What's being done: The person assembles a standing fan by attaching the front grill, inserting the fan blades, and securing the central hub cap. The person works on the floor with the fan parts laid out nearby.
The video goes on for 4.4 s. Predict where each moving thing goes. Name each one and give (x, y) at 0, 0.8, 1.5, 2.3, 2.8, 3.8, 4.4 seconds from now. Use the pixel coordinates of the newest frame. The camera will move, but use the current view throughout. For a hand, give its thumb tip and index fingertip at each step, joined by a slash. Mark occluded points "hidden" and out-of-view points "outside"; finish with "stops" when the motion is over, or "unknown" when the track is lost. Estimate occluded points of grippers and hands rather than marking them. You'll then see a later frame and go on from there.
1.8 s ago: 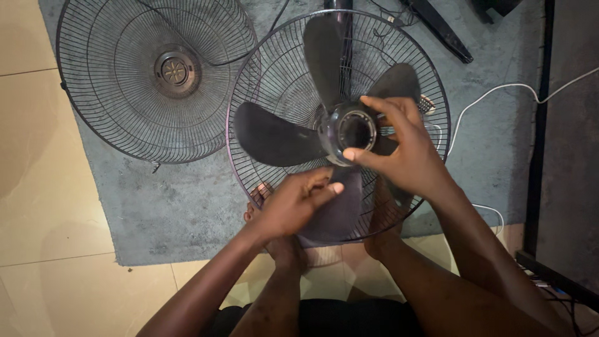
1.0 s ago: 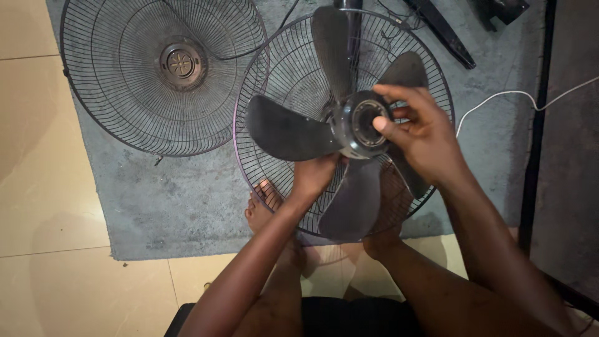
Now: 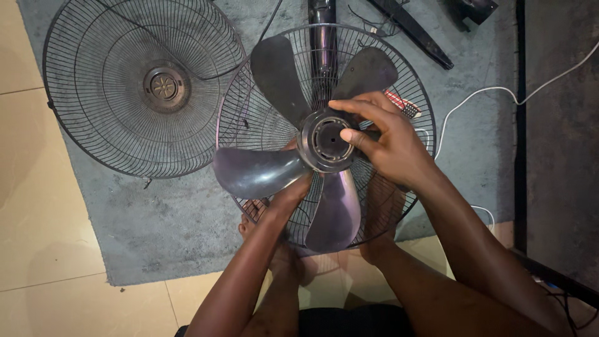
dark five-blade fan propeller: (329, 140) (329, 143) (325, 141) (358, 104) (346, 126) (376, 111) (393, 122)
left hand: (319, 150)/(324, 147) (324, 155)/(320, 141) (311, 171)/(315, 159) (232, 121)/(240, 104) (190, 117)/(219, 120) (265, 164)/(283, 146) (315, 152)/(293, 142)
right hand: (344, 138)/(332, 105) (343, 140)/(330, 110) (339, 138)/(328, 108) (368, 134)/(366, 67) (353, 168)/(354, 91) (401, 133)/(392, 90) (434, 121)/(398, 120)

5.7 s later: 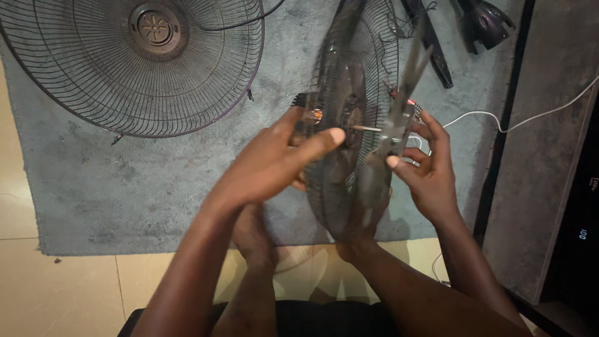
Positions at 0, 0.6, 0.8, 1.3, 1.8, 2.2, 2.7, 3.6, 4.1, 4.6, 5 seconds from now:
dark five-blade fan propeller: (397, 133) (345, 130) (336, 133) (336, 136) (342, 133) (342, 135) (352, 136) (347, 137) (339, 133) stops
wire fan grille with motor and neck: (350, 122) (320, 129) (322, 130) (323, 134) (326, 130) (332, 132) (332, 132) (334, 131) (332, 127) stops
left hand: (338, 137)/(297, 114) (216, 138)/(251, 132) (217, 151)/(258, 142) (216, 159)/(254, 149) (195, 120)/(227, 126) (193, 114)/(198, 124) (251, 206)/(268, 195) (325, 154)/(321, 124) (338, 149)/(337, 109) (343, 150)/(343, 110) (338, 144)/(337, 104)
right hand: (391, 163)/(425, 113) (340, 174)/(357, 98) (330, 179)/(343, 103) (334, 179)/(337, 105) (340, 179)/(352, 100) (342, 176)/(355, 105) (347, 176)/(370, 105) (346, 176)/(361, 108) (338, 173)/(355, 105) (345, 174)/(344, 107) (339, 174)/(349, 107)

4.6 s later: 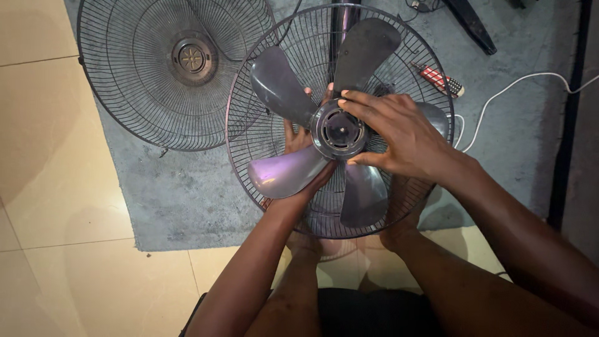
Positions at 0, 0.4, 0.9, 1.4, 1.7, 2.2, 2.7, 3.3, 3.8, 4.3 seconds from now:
dark five-blade fan propeller: (339, 130) (337, 129) (337, 126) (338, 128) (335, 131) (339, 129) (346, 133) (336, 150) (334, 146) (337, 141)
left hand: (354, 145)/(348, 104) (348, 139)/(342, 100) (342, 131)/(337, 100) (324, 173)/(300, 131) (309, 210)/(292, 197) (339, 156)/(328, 111) (346, 158)/(336, 113) (330, 169)/(324, 130) (331, 176)/(314, 124) (323, 170)/(316, 111)
right hand: (353, 169)/(340, 103) (347, 169)/(346, 102) (339, 171)/(352, 94) (340, 170)/(348, 94) (341, 174)/(356, 96) (347, 166)/(352, 101) (353, 163)/(358, 105) (342, 173)/(348, 137) (348, 173)/(341, 116) (464, 54)/(464, 43)

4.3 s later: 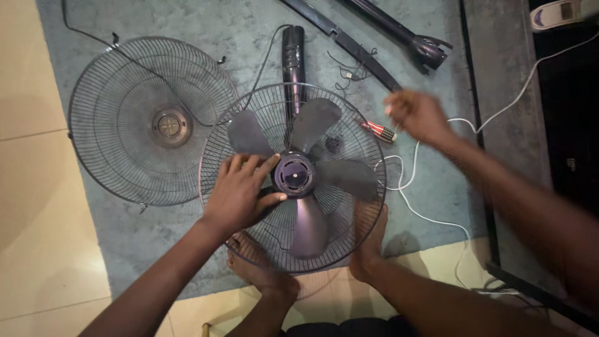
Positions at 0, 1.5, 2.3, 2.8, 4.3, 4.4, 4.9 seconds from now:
dark five-blade fan propeller: (295, 175) (299, 172) (299, 171) (299, 170) (296, 168) (300, 184) (272, 172)
small round dark hub cap: (333, 144) (411, 107) (296, 172) (300, 165) (264, 187) stops
left hand: (286, 198)/(277, 154) (288, 196)/(282, 149) (290, 195)/(283, 148) (291, 192)/(285, 147) (287, 196)/(282, 153) (286, 209)/(281, 169) (375, 269)/(373, 233)
right hand: (388, 110)/(388, 102) (413, 110)/(427, 95) (308, 176)/(296, 161) (307, 170)/(297, 157) (305, 189)/(308, 155) (318, 199)/(311, 169) (296, 176)/(287, 158)

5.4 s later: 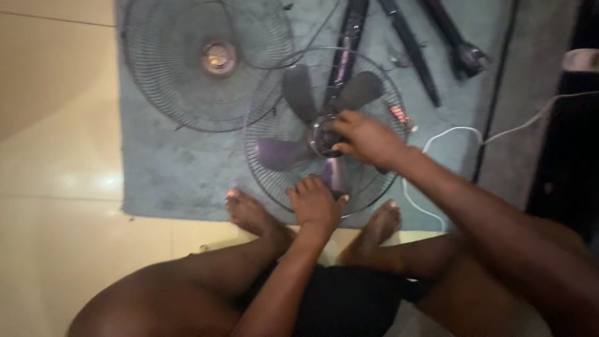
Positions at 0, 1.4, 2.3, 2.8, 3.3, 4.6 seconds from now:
left hand: (344, 204)/(311, 182) (364, 232)/(353, 205) (345, 216)/(349, 189) (344, 221)/(340, 194) (344, 220)/(340, 193) (346, 225)/(340, 193)
right hand: (337, 155)/(330, 134) (333, 148)/(333, 125) (344, 145)/(332, 127) (335, 147)/(347, 128) (336, 147)/(348, 129) (331, 139)/(345, 127)

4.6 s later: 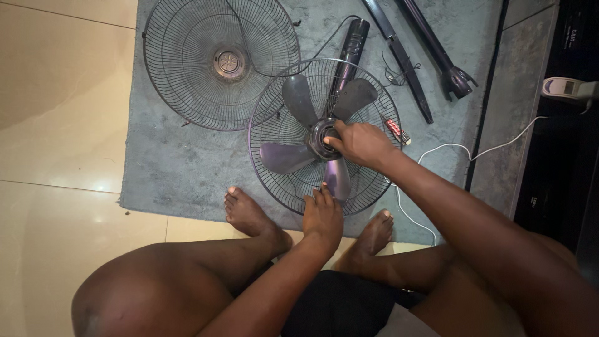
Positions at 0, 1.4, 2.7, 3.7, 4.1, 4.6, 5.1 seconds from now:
left hand: (334, 226)/(331, 195) (337, 220)/(332, 195) (337, 223)/(334, 196) (301, 179)/(283, 140) (298, 181)/(282, 148) stops
right hand: (328, 140)/(341, 130) (337, 150)/(335, 128) (340, 151)/(331, 129) (334, 150)/(331, 128) (338, 147)/(323, 131) (333, 148)/(334, 128) (336, 147)/(332, 129)

